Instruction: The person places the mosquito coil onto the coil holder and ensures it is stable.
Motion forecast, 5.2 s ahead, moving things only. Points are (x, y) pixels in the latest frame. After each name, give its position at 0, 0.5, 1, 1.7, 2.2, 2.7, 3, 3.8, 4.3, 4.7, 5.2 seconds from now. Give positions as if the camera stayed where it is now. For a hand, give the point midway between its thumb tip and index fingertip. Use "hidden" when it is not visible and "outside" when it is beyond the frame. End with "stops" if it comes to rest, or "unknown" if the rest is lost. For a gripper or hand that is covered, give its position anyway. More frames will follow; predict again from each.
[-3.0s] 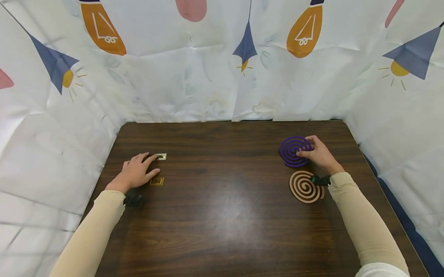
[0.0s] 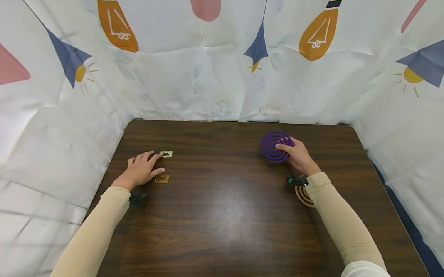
purple spiral mosquito coil: (277, 146) (271, 145) (264, 145) (255, 144) (249, 144) (242, 145) (238, 145) (232, 146) (228, 146) (225, 148) (219, 147)
right hand: (272, 142) (266, 141) (259, 141) (250, 140) (243, 140) (236, 141) (233, 142) (225, 142) (221, 143) (218, 143) (212, 143)

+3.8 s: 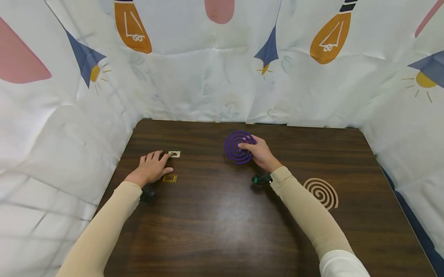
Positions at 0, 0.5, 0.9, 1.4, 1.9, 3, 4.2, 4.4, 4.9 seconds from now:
purple spiral mosquito coil: (240, 147) (236, 148) (233, 149) (227, 148) (222, 149) (214, 150) (204, 152) (201, 152) (197, 152)
right hand: (234, 143) (229, 144) (226, 144) (220, 144) (216, 144) (207, 146) (196, 147) (194, 148) (190, 148)

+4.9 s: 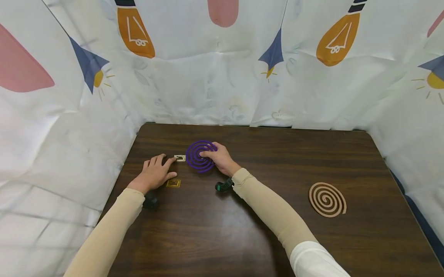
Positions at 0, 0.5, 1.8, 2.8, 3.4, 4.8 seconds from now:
purple spiral mosquito coil: (201, 155) (198, 155) (188, 157) (184, 155) stops
right hand: (194, 151) (190, 151) (179, 152) stops

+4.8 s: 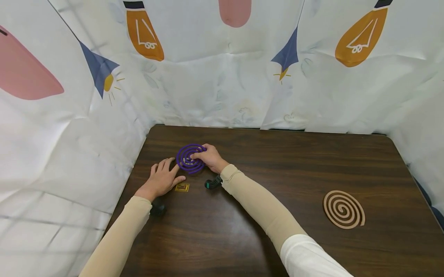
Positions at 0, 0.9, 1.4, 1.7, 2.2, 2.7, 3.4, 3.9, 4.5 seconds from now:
right hand: (185, 155) (185, 154) (185, 155) (186, 155) (186, 155) (185, 155) (187, 151) (190, 150) (199, 151)

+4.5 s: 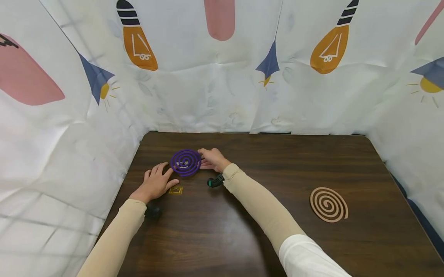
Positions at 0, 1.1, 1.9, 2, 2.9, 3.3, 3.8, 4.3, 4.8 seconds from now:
left hand: (169, 176) (168, 175) (163, 176) (163, 177) (166, 187) (165, 191) (166, 195) stops
right hand: (191, 155) (208, 150) (222, 145) (224, 144) (238, 144) (246, 148) (259, 151) (273, 155) (293, 156)

